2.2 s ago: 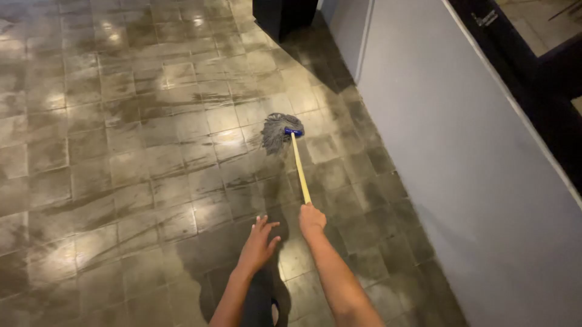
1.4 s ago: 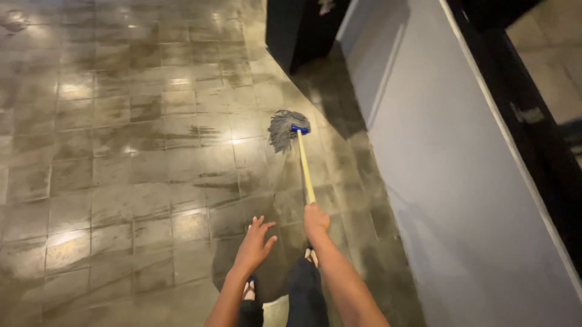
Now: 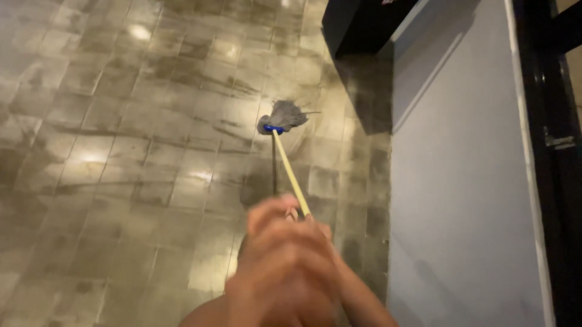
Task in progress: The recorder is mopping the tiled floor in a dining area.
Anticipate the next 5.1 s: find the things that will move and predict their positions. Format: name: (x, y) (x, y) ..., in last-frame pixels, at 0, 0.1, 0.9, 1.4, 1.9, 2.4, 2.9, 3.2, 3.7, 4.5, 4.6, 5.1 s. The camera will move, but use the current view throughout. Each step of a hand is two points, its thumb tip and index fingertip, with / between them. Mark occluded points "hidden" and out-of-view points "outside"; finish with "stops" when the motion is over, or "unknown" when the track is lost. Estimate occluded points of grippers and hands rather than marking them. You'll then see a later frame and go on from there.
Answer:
string mop with yellow handle: (283, 153) (273, 157) (230, 207) (253, 281) outside outside outside outside outside outside outside outside
left hand: (320, 264)/(310, 257) (323, 316)/(310, 309) (203, 310)/(196, 316) (227, 316)/(203, 307) outside outside unknown
right hand: (302, 229)/(304, 218) (293, 233)/(296, 224) (251, 248)/(254, 246) (212, 298)/(218, 302) outside outside outside outside outside (3, 309)/(36, 299) outside/(14, 272) outside

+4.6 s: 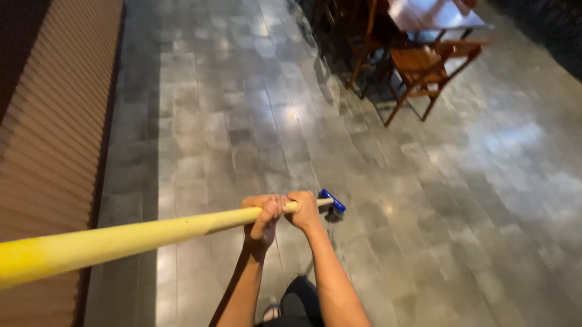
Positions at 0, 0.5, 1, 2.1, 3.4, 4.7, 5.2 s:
string mop with yellow handle: (244, 215) (245, 114) (269, 67) outside outside outside outside
left hand: (271, 206)/(265, 222) (270, 84)/(271, 97) (249, 17)/(246, 34) outside outside outside outside
right hand: (279, 198)/(292, 205) (273, 112)/(284, 117) (275, 87)/(282, 93) outside/(284, 4) outside outside outside

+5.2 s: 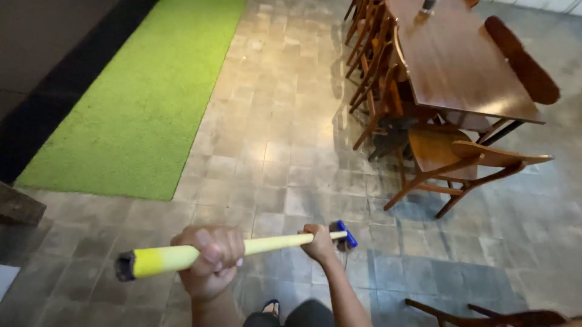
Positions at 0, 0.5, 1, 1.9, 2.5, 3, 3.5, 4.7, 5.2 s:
string mop with yellow handle: (284, 242) (297, 115) (281, 41) outside outside outside outside outside outside
left hand: (212, 251)/(212, 263) (267, 63)/(264, 81) outside/(258, 2) outside outside outside outside outside unknown
right hand: (299, 235)/(307, 242) (299, 130)/(307, 134) (287, 70)/(293, 73) (286, 25)/(291, 27) (278, 3)/(281, 6) outside outside outside outside

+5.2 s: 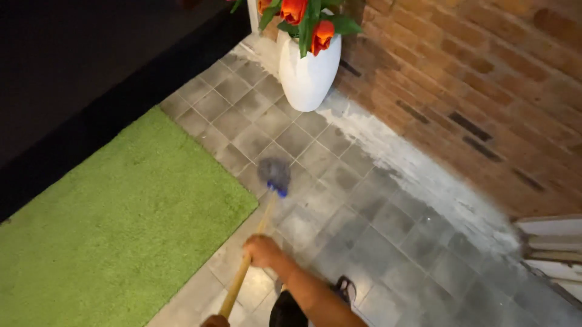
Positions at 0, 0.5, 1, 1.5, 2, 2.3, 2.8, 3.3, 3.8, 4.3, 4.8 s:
string mop with yellow handle: (257, 236) (278, 216) (371, 239) (454, 323) (333, 247) (274, 222) (356, 291) (394, 305) (266, 206) (234, 214) (394, 307)
right hand: (245, 259)/(247, 254) (264, 238)/(262, 233) (348, 239)/(352, 240) (414, 317)/(430, 318) (291, 256)/(290, 252) (238, 236)/(244, 231) (322, 286)/(325, 280) (352, 291)/(360, 297) (239, 214)/(243, 214) (204, 221)/(206, 217) (362, 297)/(362, 292)

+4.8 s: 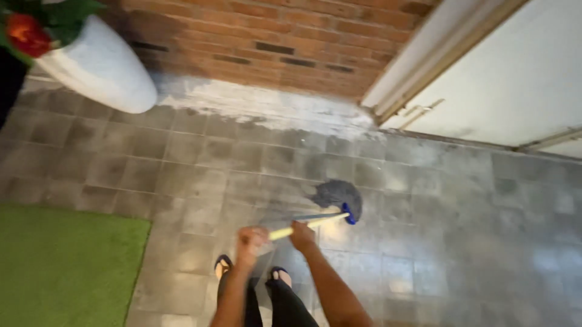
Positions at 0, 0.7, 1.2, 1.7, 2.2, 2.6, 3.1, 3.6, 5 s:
string mop with yellow handle: (312, 223) (251, 229) (90, 283) (203, 272) (385, 269) (391, 289) (222, 307) outside outside
left hand: (260, 234)/(259, 245) (194, 263)/(198, 260) outside (111, 324)/outside (352, 299)/(350, 305) (363, 326)/(364, 321) outside outside outside
right hand: (293, 231)/(293, 226) (236, 243)/(232, 239) (95, 303)/(96, 297) (190, 279)/(192, 272) (355, 271)/(359, 267) (358, 286)/(365, 287) (200, 320)/(213, 312) outside outside/(335, 321)

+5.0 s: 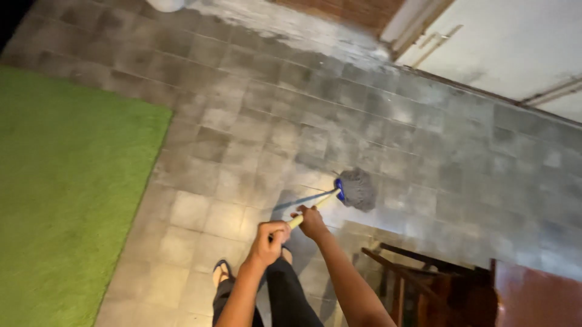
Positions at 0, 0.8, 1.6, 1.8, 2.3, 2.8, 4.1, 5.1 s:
string mop with yellow handle: (315, 208) (115, 191) (303, 206) (333, 216) (262, 198) (107, 209) (285, 236) (70, 256)
left hand: (282, 229)/(284, 238) (44, 259)/(58, 266) (253, 214)/(255, 228) (292, 231)/(291, 242) (208, 226)/(211, 237) (34, 279)/(47, 282) (232, 262)/(232, 272) outside
right hand: (293, 216)/(298, 212) (120, 220)/(117, 214) (284, 215)/(284, 209) (314, 224)/(307, 220) (245, 213)/(247, 214) (106, 238)/(114, 230) (272, 246)/(268, 244) (73, 281)/(73, 268)

